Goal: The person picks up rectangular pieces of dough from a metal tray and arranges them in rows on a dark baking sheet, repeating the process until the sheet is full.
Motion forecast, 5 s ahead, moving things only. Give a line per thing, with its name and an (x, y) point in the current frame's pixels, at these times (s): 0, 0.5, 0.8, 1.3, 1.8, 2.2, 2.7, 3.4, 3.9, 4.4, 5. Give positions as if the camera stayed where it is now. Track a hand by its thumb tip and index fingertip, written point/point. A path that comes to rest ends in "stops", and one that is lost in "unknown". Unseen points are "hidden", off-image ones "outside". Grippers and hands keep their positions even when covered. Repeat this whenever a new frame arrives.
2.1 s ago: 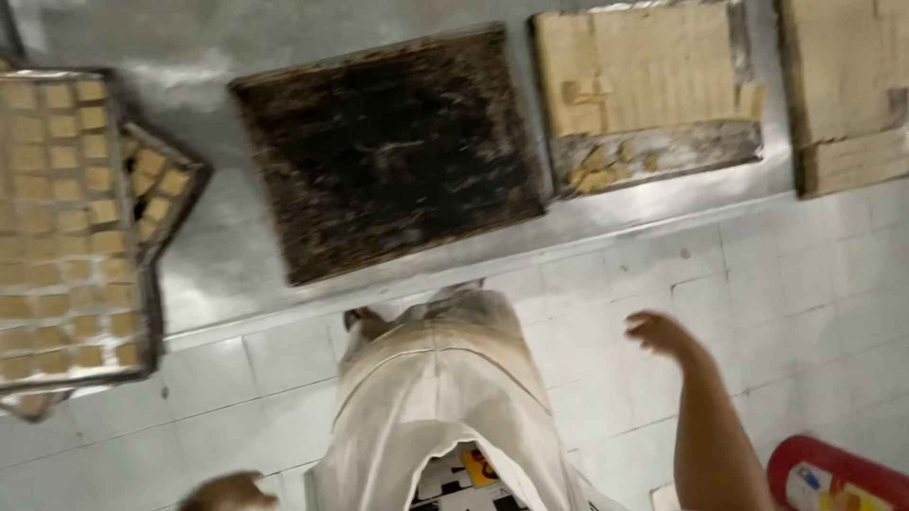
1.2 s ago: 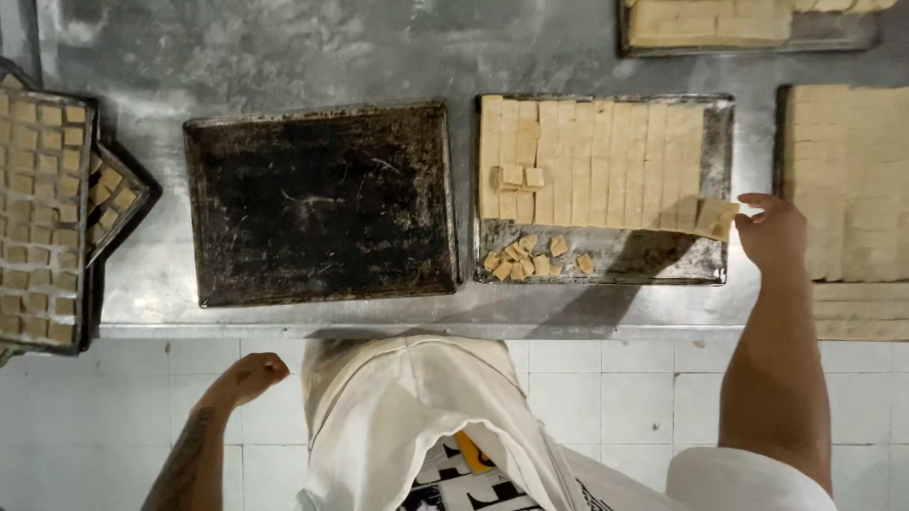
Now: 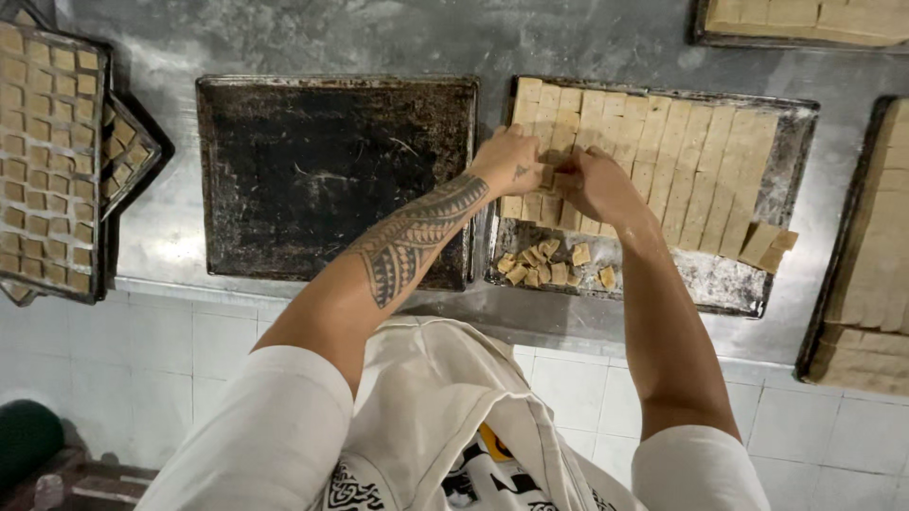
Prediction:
small stack of dough squares: (547, 175) (542, 200) (539, 206) (425, 203) (365, 213) (371, 213) (334, 210) stops
dough square: hidden hidden hidden hidden hidden hidden (393, 249) (279, 278) stops
dough square: hidden hidden hidden hidden hidden hidden (418, 244) (391, 245) stops
left hand: (533, 180)/(532, 166) (539, 212)/(540, 168) (525, 218)/(536, 181) (464, 205)/(444, 164) (430, 199)/(417, 170) (426, 189)/(427, 176) (441, 234)/(446, 214) (356, 220)/(350, 210) (357, 248)/(346, 234) (341, 467)/(315, 419) (376, 502)/(351, 459)
right hand: (560, 183)/(565, 167) (552, 210)/(555, 194) (551, 224)/(552, 194) (467, 210)/(480, 184) (461, 186)/(459, 162) (464, 194)/(457, 171) (479, 233)/(481, 217) (491, 212)/(494, 200) (488, 219)/(491, 212) (502, 222)/(508, 216) (515, 228)/(519, 223)

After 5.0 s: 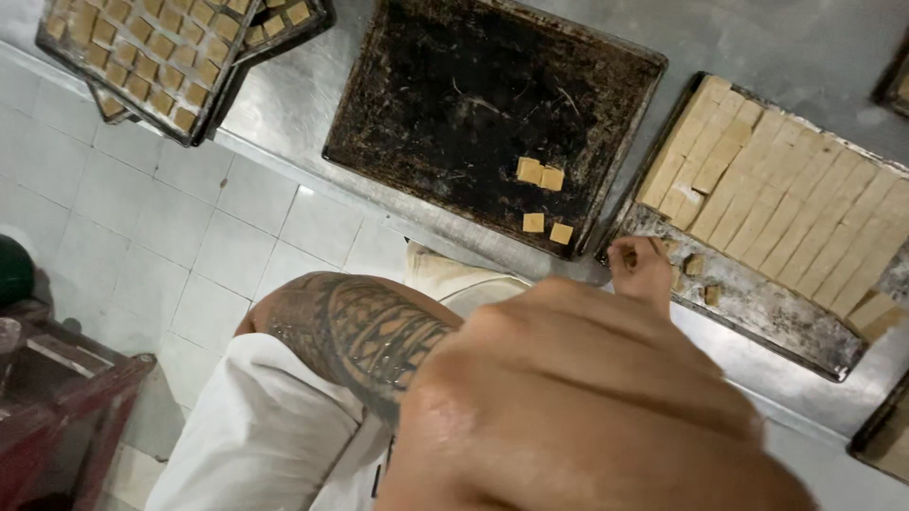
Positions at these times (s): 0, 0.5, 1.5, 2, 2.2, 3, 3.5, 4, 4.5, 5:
small stack of dough squares: (540, 175) (540, 175) (540, 175) (540, 175) (540, 175) (528, 171) (520, 164) stops
dough square: (533, 223) (533, 223) (533, 223) (538, 225) (536, 231) (507, 235) stops
dough square: (561, 234) (561, 234) (556, 239) (553, 242) (551, 247) (533, 241) stops
dough square: hidden hidden hidden hidden hidden hidden (482, 195) (474, 201) (485, 213) (485, 213)
dough square: hidden hidden hidden hidden hidden hidden (507, 195) (489, 211) (514, 221) (514, 221)
left hand: outside/(706, 471) outside/(723, 485) (575, 224)/(563, 200) (535, 234)/(543, 204) (536, 234)/(544, 199) (522, 167)/(522, 165) (488, 199)/(483, 194) (488, 208)/(487, 178) outside (673, 76)/(681, 81)
right hand: (615, 249)/(619, 247) (619, 242)/(624, 242) (607, 242)/(617, 231) (570, 241)/(578, 216) (568, 242)/(578, 213) (555, 187)/(556, 165) (527, 190)/(536, 189) (511, 214)/(523, 189) (591, 184)/(603, 171) (636, 171)/(648, 157)

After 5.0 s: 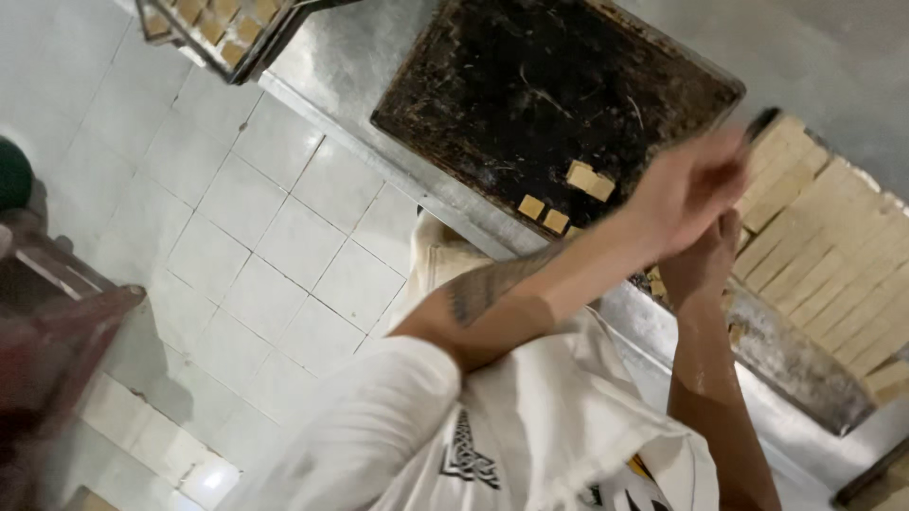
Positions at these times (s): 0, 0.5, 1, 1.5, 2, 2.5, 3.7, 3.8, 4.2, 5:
small stack of dough squares: (589, 180) (589, 180) (622, 196) (613, 199) (622, 184) (580, 152) (612, 171) (612, 172) hidden hidden
dough square: hidden hidden hidden hidden (666, 208) (602, 225) (620, 231) stops
dough square: hidden hidden hidden hidden hidden (581, 207) (597, 217) stops
left hand: (729, 135)/(736, 142) (546, 202)/(559, 162) (581, 192)/(612, 173) (591, 199)/(594, 186) (615, 176)/(604, 174) (560, 211)/(576, 189) (596, 152)/(596, 157) (606, 156)/(600, 156) (593, 145)/(577, 145) (565, 164)/(556, 161)
right hand: (664, 211)/(679, 202) (610, 222)/(631, 197) (608, 221)/(627, 192) (617, 215)/(623, 211) (653, 219)/(657, 216) (601, 232)/(611, 205) (626, 188)/(632, 175) (629, 182)/(630, 180) (645, 174)/(649, 173) (649, 172)/(653, 172)

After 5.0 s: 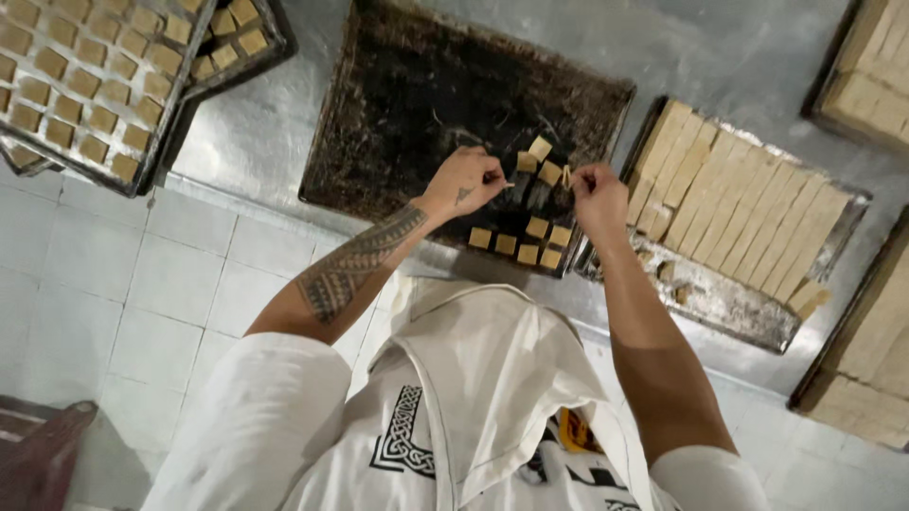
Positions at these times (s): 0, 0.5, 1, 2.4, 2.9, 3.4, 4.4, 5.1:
left hand: (502, 186)/(493, 185) (547, 195)/(525, 181) (452, 190)/(447, 180) (534, 162)/(534, 148) (544, 164)/(537, 163) (525, 201)/(539, 173) (425, 174)/(421, 164) (477, 179)/(486, 158)
right hand: (576, 179)/(580, 178) (551, 187)/(555, 183) (519, 209)/(519, 201) (562, 192)/(568, 175) (577, 173)/(589, 176) (565, 210)/(568, 180) (508, 158)/(515, 151) (514, 193)/(520, 166)

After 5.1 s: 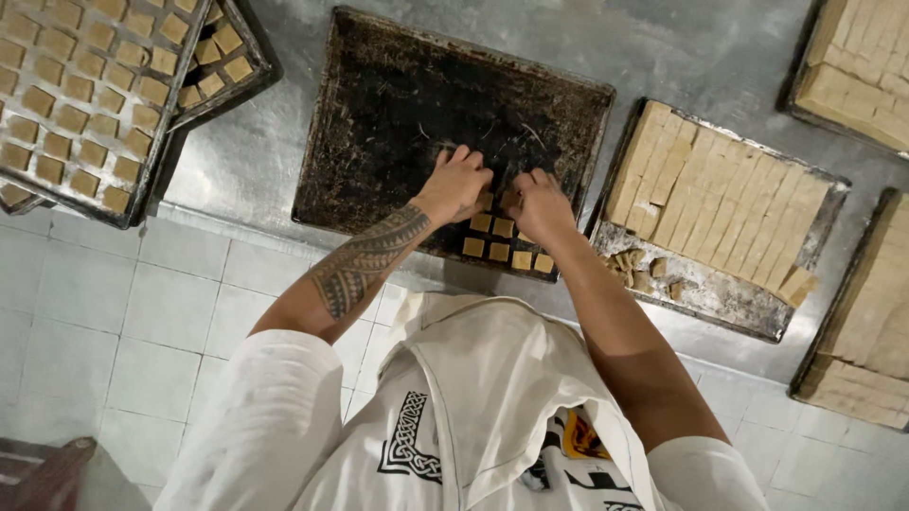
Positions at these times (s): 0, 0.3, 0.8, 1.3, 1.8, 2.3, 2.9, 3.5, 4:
thick stack of dough squares: (798, 287) (798, 287) (798, 287) (798, 287) (794, 296) (777, 289) (789, 284) (624, 152) (572, 123)
left hand: (475, 201)/(484, 180) (478, 199)/(488, 184) (438, 188)/(435, 166) (479, 230)/(474, 219) (497, 249)/(492, 240) (494, 254)/(487, 244) (488, 247)/(483, 238) (501, 210)/(498, 198) (444, 225)/(441, 215)
right hand: (512, 213)/(517, 187) (516, 214)/(521, 190) (704, 297)/(711, 298) (749, 285)/(765, 266) (734, 275)/(731, 261) (726, 278)/(728, 259) (763, 278)/(774, 272) (606, 157)/(614, 137) (568, 118)/(573, 94)

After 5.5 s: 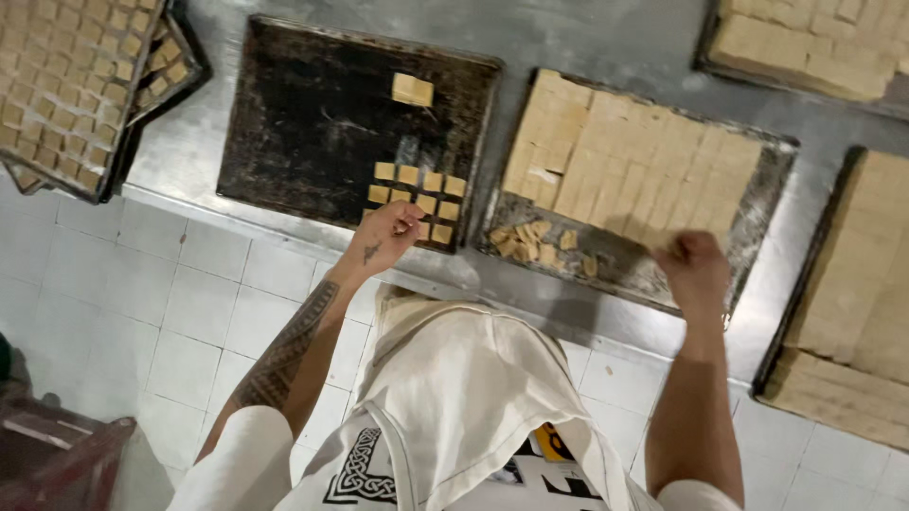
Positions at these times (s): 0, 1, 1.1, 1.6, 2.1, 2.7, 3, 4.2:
thick stack of dough squares: (413, 91) (425, 137) (430, 141) (403, 109) stops
short dough strip: (668, 250) (443, 169) (441, 172) (442, 156) (442, 156) (439, 145) (433, 137) (471, 161)
left hand: (417, 227)/(417, 216) (436, 146)/(436, 128) (436, 143)/(438, 139) (456, 164)/(451, 165) (460, 198)/(463, 177) (443, 167)/(447, 138) (431, 148)/(438, 130) (462, 178)/(473, 153)
right hand: (657, 250)/(677, 240) (475, 191)/(480, 167) (475, 189)/(477, 171) (505, 190)/(511, 194) (493, 199)/(499, 172) (479, 175)/(472, 137) (469, 164)/(466, 134) (497, 194)/(503, 158)

